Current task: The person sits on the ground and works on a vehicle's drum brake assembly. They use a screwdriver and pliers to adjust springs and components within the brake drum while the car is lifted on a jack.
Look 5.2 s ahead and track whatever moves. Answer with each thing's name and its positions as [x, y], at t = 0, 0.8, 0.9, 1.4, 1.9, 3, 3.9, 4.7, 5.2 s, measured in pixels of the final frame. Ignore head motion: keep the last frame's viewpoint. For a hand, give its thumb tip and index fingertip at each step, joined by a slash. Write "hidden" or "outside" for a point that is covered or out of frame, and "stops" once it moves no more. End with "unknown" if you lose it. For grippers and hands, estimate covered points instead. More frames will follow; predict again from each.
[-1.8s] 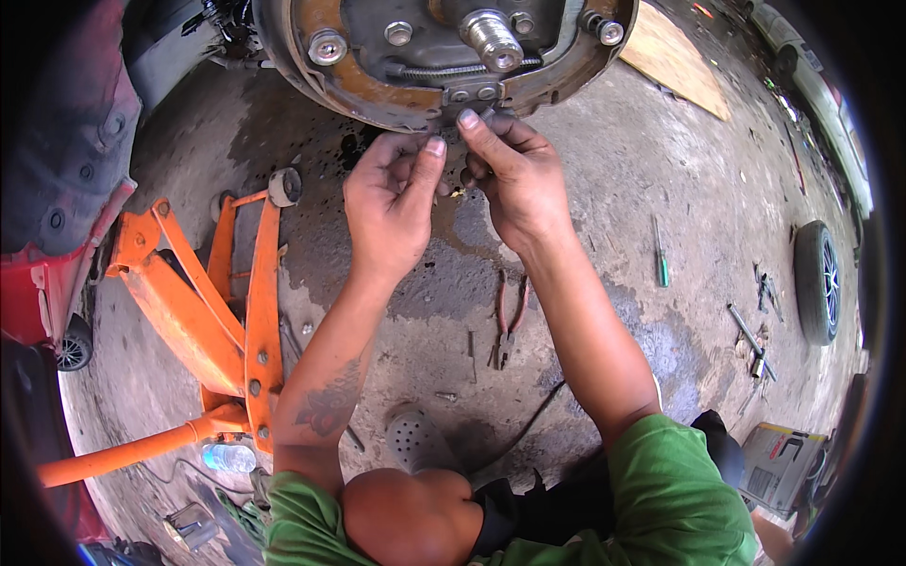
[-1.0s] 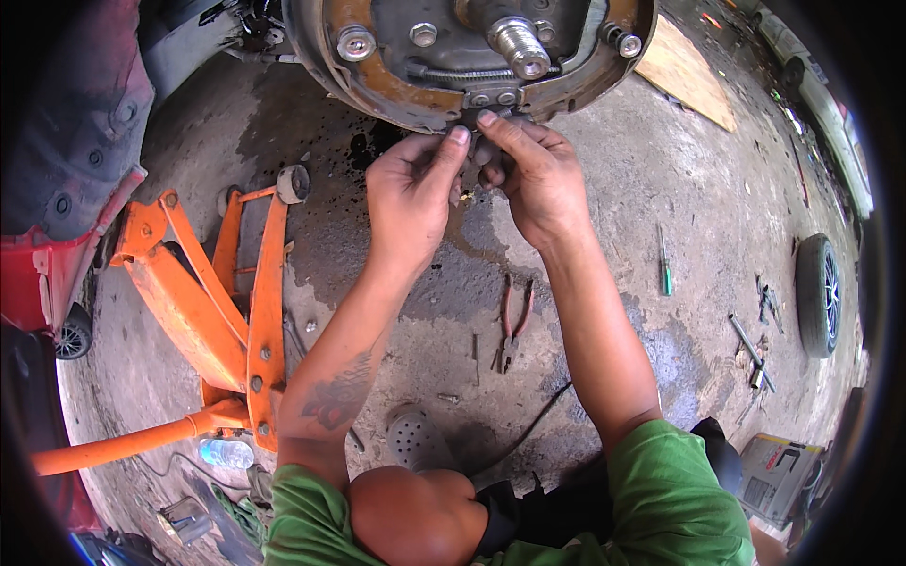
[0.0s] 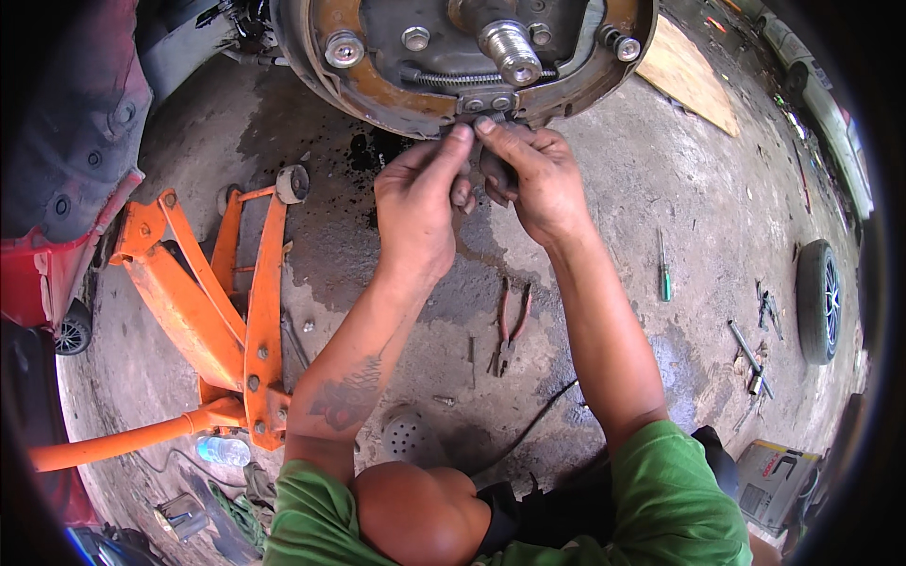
small dark brake spring: [474, 132] [472, 126] [472, 124] [468, 124] hidden hidden [493, 122] stops
orange and black needle-nose pliers: hidden [598, 404] [598, 404] [598, 404] [598, 404] [598, 404] [529, 228] [516, 207] [520, 194]
left hand: [460, 133]/[466, 146] [409, 117]/[418, 153] [412, 116]/[422, 154] [415, 119]/[437, 154] [456, 122]/[457, 142] [450, 133]/[444, 125] [467, 135]/[461, 143] [462, 132]/[462, 137] [498, 165]/[513, 167]
right hand: [484, 124]/[476, 155] [480, 118]/[486, 135] [481, 117]/[485, 133] [475, 121]/[473, 132] [481, 108]/[478, 125] [609, 389]/[607, 371] [532, 281]/[507, 239] [521, 256]/[503, 229] [521, 230]/[530, 225]

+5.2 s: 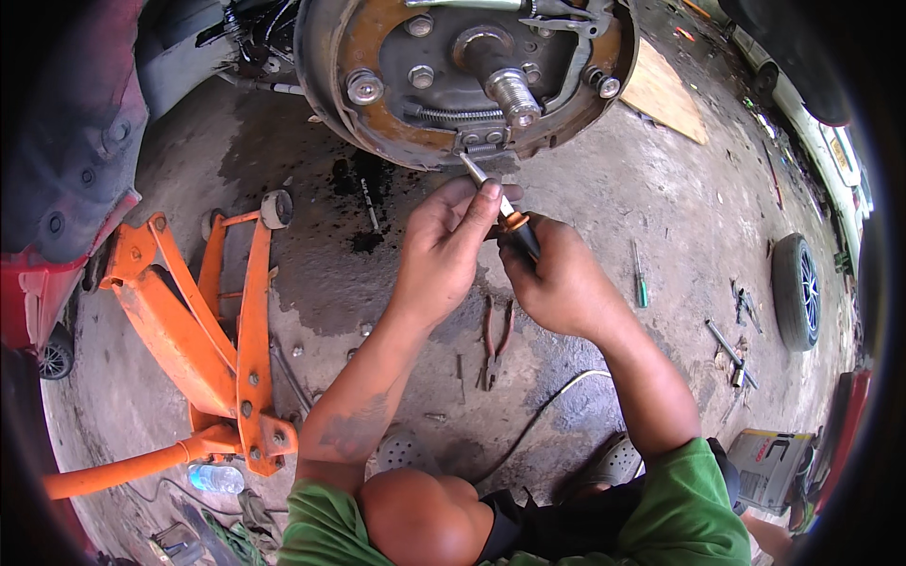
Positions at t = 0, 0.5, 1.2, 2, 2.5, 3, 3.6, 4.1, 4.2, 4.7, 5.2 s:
orange and black needle-nose pliers: [512, 219] [523, 217] [525, 211] [519, 221] [498, 238] [509, 230] [520, 213] [529, 195] [534, 199] [535, 223] [506, 243]
left hand: [491, 193]/[502, 194] [403, 153]/[403, 177] [404, 156]/[409, 180] [450, 153]/[459, 173] [447, 159]/[455, 172] [455, 162]/[464, 178] [417, 158]/[405, 189] [416, 154]/[407, 181] [427, 155]/[422, 182] [460, 161]/[465, 203] [459, 158]/[462, 200]
right hand: [508, 251]/[516, 245] [525, 249]/[536, 243] [527, 244]/[538, 239] [515, 257]/[515, 248] [486, 272]/[487, 257] [496, 261]/[497, 266] [523, 251]/[539, 250] [552, 247]/[575, 239] [550, 248]/[570, 239] [540, 254]/[544, 246] [494, 274]/[491, 261]

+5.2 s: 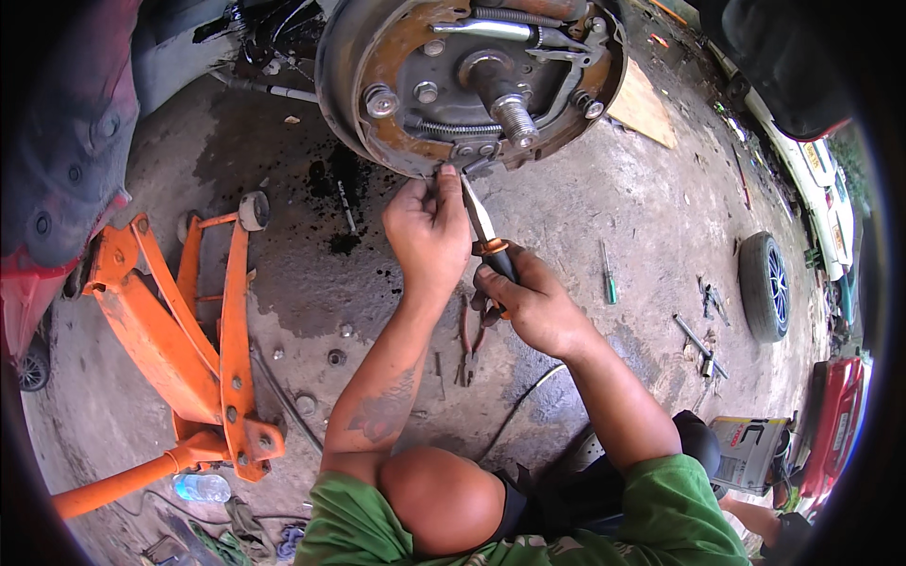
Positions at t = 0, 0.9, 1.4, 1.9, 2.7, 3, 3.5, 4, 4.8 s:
small dark brake spring: [478, 166] [475, 162] [473, 163] [474, 162] [475, 165] [494, 167] [494, 167] [483, 168] [475, 222]
orange and black needle-nose pliers: [491, 246] [501, 227] [500, 227] [493, 231] [495, 223] [403, 272] [565, 332] [580, 355] [547, 205]
left hand: [449, 167]/[450, 206] [420, 167]/[441, 194] [414, 161]/[411, 205] [418, 159]/[417, 200] [499, 201]/[501, 222] [399, 238]/[413, 254] [468, 240]/[457, 214] [477, 177]/[479, 188] [436, 230]/[445, 207]
right hand: [479, 275]/[474, 263] [495, 252]/[508, 256] [494, 260]/[511, 258] [491, 266]/[499, 260] [499, 262]/[499, 252] [419, 290]/[411, 267] [578, 346]/[578, 338] [591, 365]/[584, 362] [484, 215]/[493, 200]

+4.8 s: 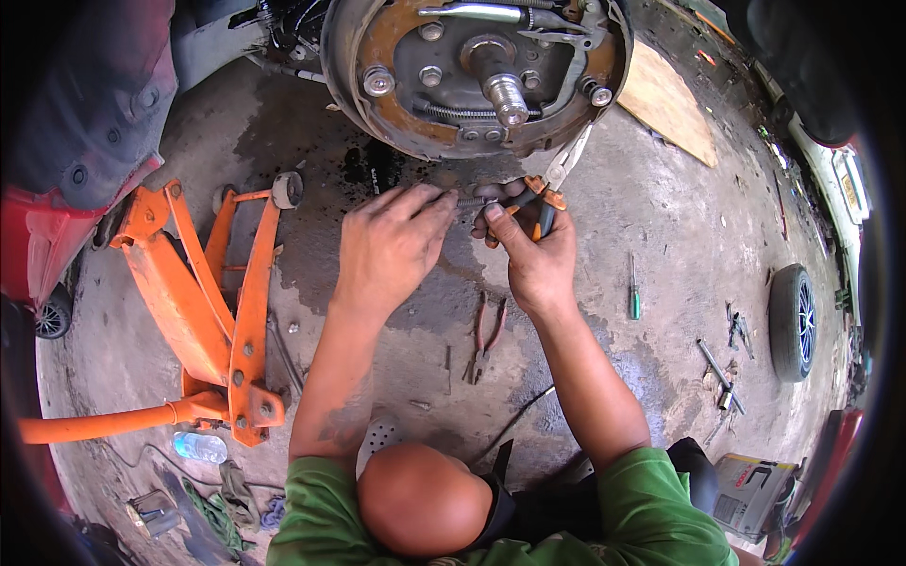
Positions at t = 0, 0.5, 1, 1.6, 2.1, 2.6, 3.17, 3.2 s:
small dark brake spring: [471, 202] [472, 178] [484, 150] [490, 149] [486, 146] [489, 156] [479, 161] [479, 154]
orange and black needle-nose pliers: [546, 191] [543, 182] [567, 175] [579, 187] [568, 207] [561, 319] stops
red-handled pliers: [484, 342] [484, 342] [484, 342] [484, 342] [484, 342] [484, 342] [490, 329] [487, 307]
left hand: [445, 214]/[453, 192] [445, 181]/[451, 176] [455, 156]/[461, 155] [465, 151]/[468, 150] [466, 155]/[461, 152] [454, 154]/[465, 149] [460, 164]/[469, 161] [459, 162]/[468, 160]
right hand: [493, 203]/[505, 190] [487, 180]/[498, 177] [518, 177]/[523, 169] [539, 190]/[542, 185] [545, 218]/[543, 212] [497, 334]/[476, 322] [513, 362]/[496, 335] [512, 352]/[490, 322]

